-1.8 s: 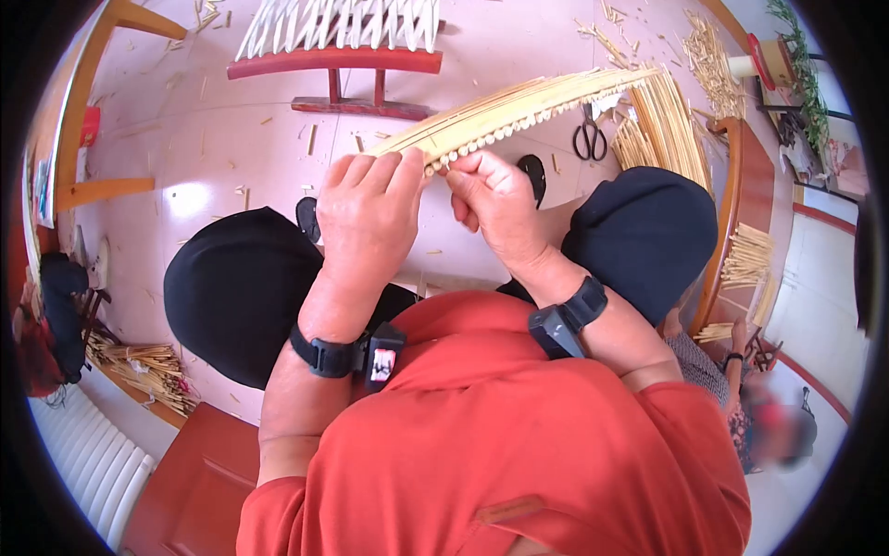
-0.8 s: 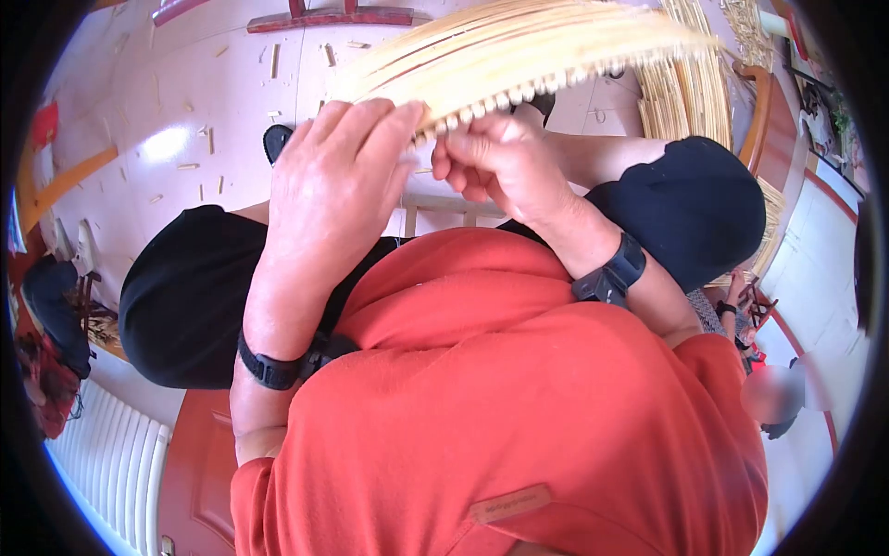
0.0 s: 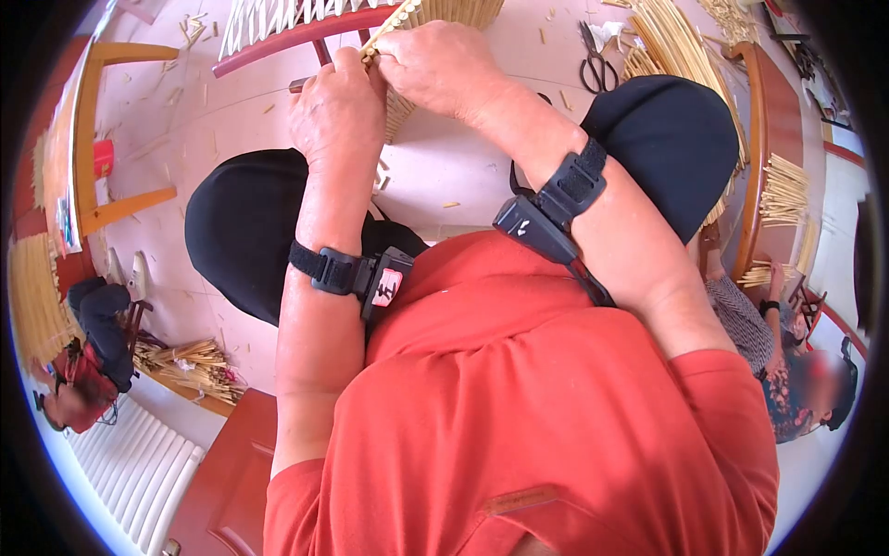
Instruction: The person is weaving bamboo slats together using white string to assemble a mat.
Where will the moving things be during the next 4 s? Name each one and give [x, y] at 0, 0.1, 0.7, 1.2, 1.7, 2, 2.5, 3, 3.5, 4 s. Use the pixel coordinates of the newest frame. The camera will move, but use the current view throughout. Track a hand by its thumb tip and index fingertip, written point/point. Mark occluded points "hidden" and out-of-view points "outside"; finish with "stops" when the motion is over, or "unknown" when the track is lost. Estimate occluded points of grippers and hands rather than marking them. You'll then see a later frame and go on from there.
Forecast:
bamboo slat mat: [442, 14] [448, 15] [410, 26] [397, 22] [395, 19] [396, 16] [398, 16] [409, 10] outside [501, 78]
white string with needle: hidden hidden [403, 54] [366, 46] [358, 47] [359, 43] [360, 40] [361, 41] hidden hidden
left hand: [374, 69]/[350, 78] [380, 68]/[354, 75] [357, 55]/[328, 64] [344, 49]/[319, 59] [339, 48]/[317, 61] [339, 47]/[317, 60] [342, 46]/[316, 60] [349, 54]/[326, 66] [369, 57]/[346, 65] [440, 198]/[453, 133]
right hand: [389, 57]/[394, 59] [392, 61]/[394, 60] [418, 47]/[418, 46] [383, 54]/[382, 56] [377, 52]/[377, 50] [377, 51]/[376, 53] [376, 48]/[375, 51] [373, 48]/[376, 45] [379, 44]/[386, 43] [476, 149]/[473, 159]

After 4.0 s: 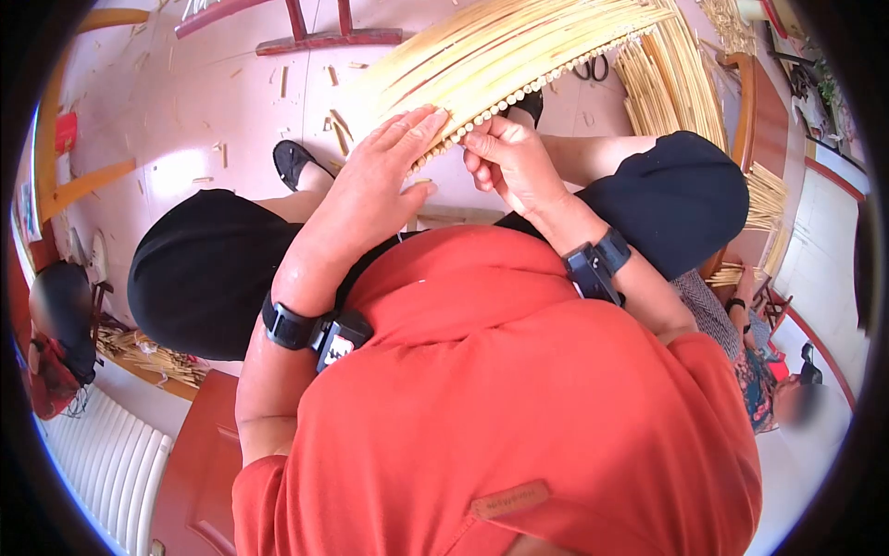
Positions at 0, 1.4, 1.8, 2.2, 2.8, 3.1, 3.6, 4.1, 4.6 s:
bamboo slat mat: [507, 58] [604, 114] [562, 72] [358, 152] [454, 71] outside outside outside outside
white string with needle: hidden [578, 199] [571, 176] [554, 131] [405, 134] [371, 139] [328, 74] [319, 68] [311, 63]
left hand: [425, 183]/[447, 114] [465, 199]/[459, 155] [355, 198]/[311, 137] [277, 275]/[293, 193] [275, 357]/[278, 190] [184, 100]/[153, 82] [259, 111]/[293, 99] [266, 73]/[307, 58] [272, 71]/[303, 69]
right hand: [468, 133]/[463, 143] [597, 186]/[578, 193] [571, 177]/[540, 170] [565, 113]/[498, 172] [769, 323]/[720, 134] [359, 37]/[349, 46] [385, 26]/[385, 20] [307, 59]/[304, 50] [311, 33]/[301, 28]

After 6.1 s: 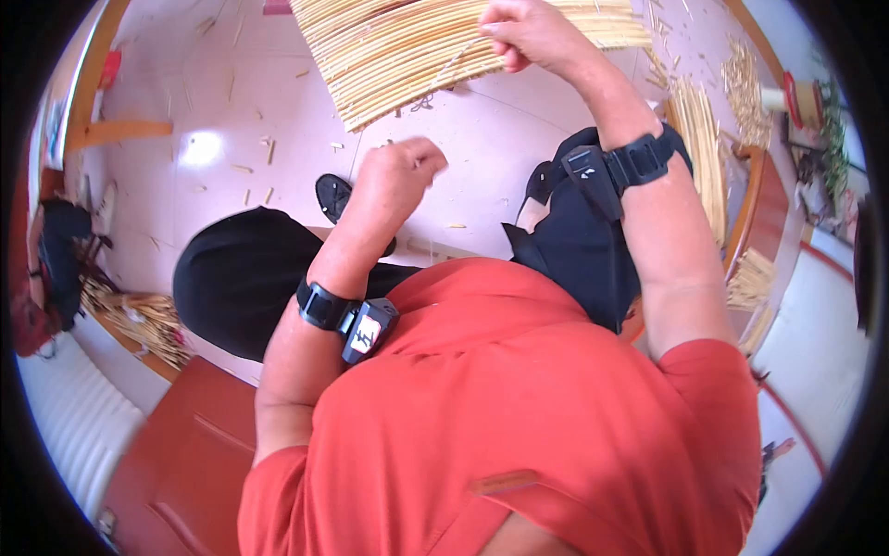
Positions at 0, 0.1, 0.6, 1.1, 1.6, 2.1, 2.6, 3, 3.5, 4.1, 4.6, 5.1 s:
bamboo slat mat: [438, 31] [438, 31] [438, 31] [438, 31] [438, 31] [438, 31] [438, 31] [438, 31] [429, 15] [416, 15] stops
white string with needle: [444, 72] [451, 66] [433, 65] [421, 11] [406, 13] [394, 4] outside [411, 5] [395, 19] [388, 22] stops
left hand: [439, 165]/[432, 156] [420, 113]/[416, 108] [407, 34]/[410, 38] [432, 76]/[404, 83] [374, 34]/[379, 41] [355, 27]/[366, 33] [384, 4]/[386, 5] [291, 90]/[279, 86] [330, 88]/[360, 88] [330, 93]/[360, 80] stops
right hand: [486, 28]/[486, 37] [478, 27]/[477, 37] [489, 44]/[486, 42] [497, 37]/[491, 40] [499, 42]/[492, 46] [447, 57]/[437, 51] [428, 48]/[431, 48] [486, 22]/[494, 29] [432, 60]/[435, 58] [411, 56]/[414, 60] stops

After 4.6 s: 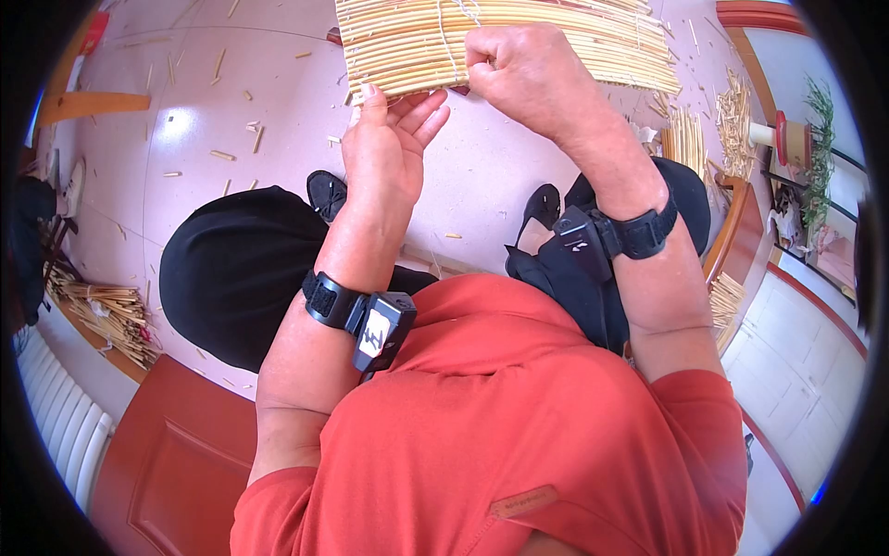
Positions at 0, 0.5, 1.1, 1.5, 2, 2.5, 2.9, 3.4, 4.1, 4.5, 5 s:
bamboo slat mat: [486, 17] [488, 17] [486, 19] [476, 20] [452, 24] [458, 24] [464, 22] [455, 28] [497, 3] outside [703, 85]
white string with needle: [456, 17] [458, 17] [456, 19] [455, 20] [442, 26] [444, 33] [452, 27] [449, 25] [465, 8] [465, 8] hidden
left hand: [367, 87]/[402, 75] [369, 86]/[404, 75] [371, 87]/[403, 74] [372, 88]/[406, 76] [376, 91]/[407, 77] [370, 92]/[397, 79] [379, 75]/[402, 72] [389, 83]/[410, 79] [386, 62]/[402, 54] [469, 86]/[451, 37] [576, 255]/[599, 137]
right hand: [483, 61]/[484, 70] [478, 62]/[490, 66] [479, 62]/[488, 69] [499, 58]/[493, 57] [468, 65]/[470, 62] [480, 67]/[483, 61] [491, 55]/[491, 54] [470, 59]/[473, 57] [508, 15]/outside unknown

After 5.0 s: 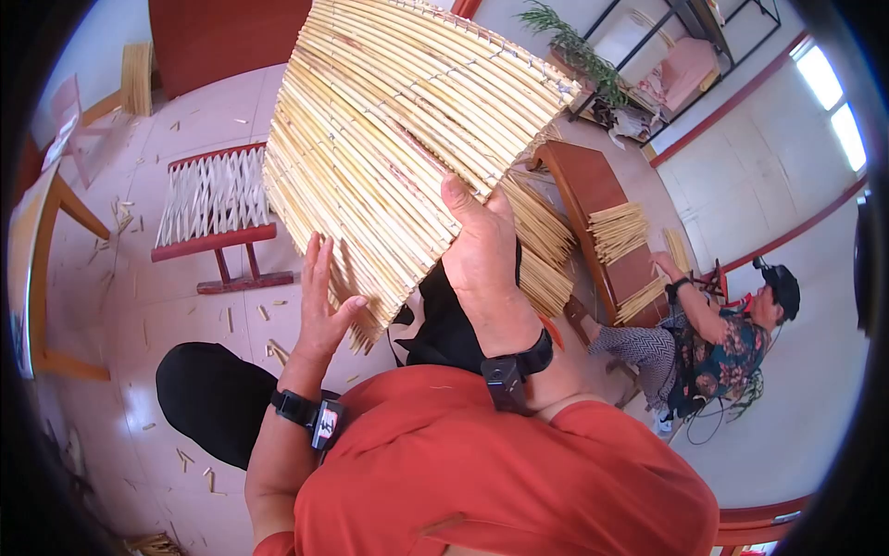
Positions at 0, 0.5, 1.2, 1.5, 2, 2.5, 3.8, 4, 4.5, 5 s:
bamboo slat mat: [396, 146] [336, 152] [240, 223] [242, 239] [242, 239] [242, 239] [236, 253] [245, 249] stops
white string with needle: hidden hidden hidden hidden hidden [267, 290] [249, 269] [255, 271] [269, 276] [280, 273]
left hand: [370, 300]/[330, 240] [300, 294]/[317, 253] [209, 310]/[195, 276] [266, 306]/[269, 304] [281, 286]/[283, 282] [277, 289]/[270, 284] [265, 286]/[261, 282] [265, 285]/[263, 283] [262, 287]/[266, 283] [265, 286]/[270, 281]
right hand: [451, 175]/[450, 144] [429, 198]/[407, 164] [324, 300]/[318, 300] [360, 221]/[359, 218] [330, 248]/[328, 228] [278, 278]/[276, 272] [237, 228]/[239, 246] [240, 161]/[235, 172] [273, 263]/[274, 257] [299, 289]/[303, 289]

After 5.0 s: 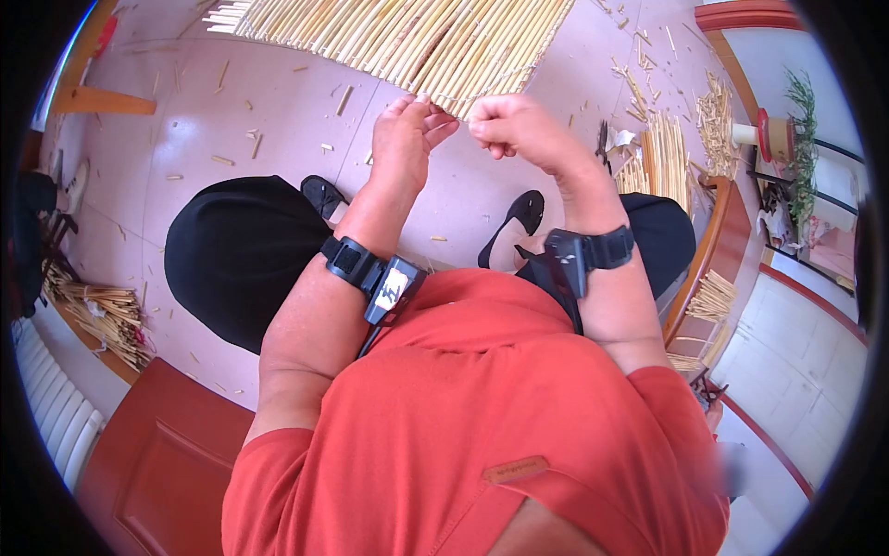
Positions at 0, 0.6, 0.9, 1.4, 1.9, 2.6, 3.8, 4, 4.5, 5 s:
bamboo slat mat: [406, 28] [418, 24] [419, 18] [416, 26] [422, 34] [429, 37] [470, 42] [505, 105] [498, 129] [512, 134]
white string with needle: [465, 97] [542, 77] [447, 100] [468, 113] [453, 77] [438, 44] [578, 121] [663, 116] [558, 179] [598, 191]
left hand: [425, 95]/[435, 94] [429, 97]/[439, 96] [427, 98]/[437, 98] [433, 101]/[438, 93] [444, 98]/[441, 95] [442, 91]/[436, 85] [376, 105]/[376, 49] [428, 129]/[435, 99] [466, 158]/[467, 127] [547, 170]/[546, 146]
right hand: [473, 131]/[477, 134] [601, 52]/[598, 48] [464, 99]/[468, 87] [471, 108]/[477, 123] [437, 54]/[440, 70] [449, 27]/[443, 31] [815, 146]/[792, 108] [806, 188]/[802, 177] [574, 167]/[565, 165] [605, 196]/[601, 188]

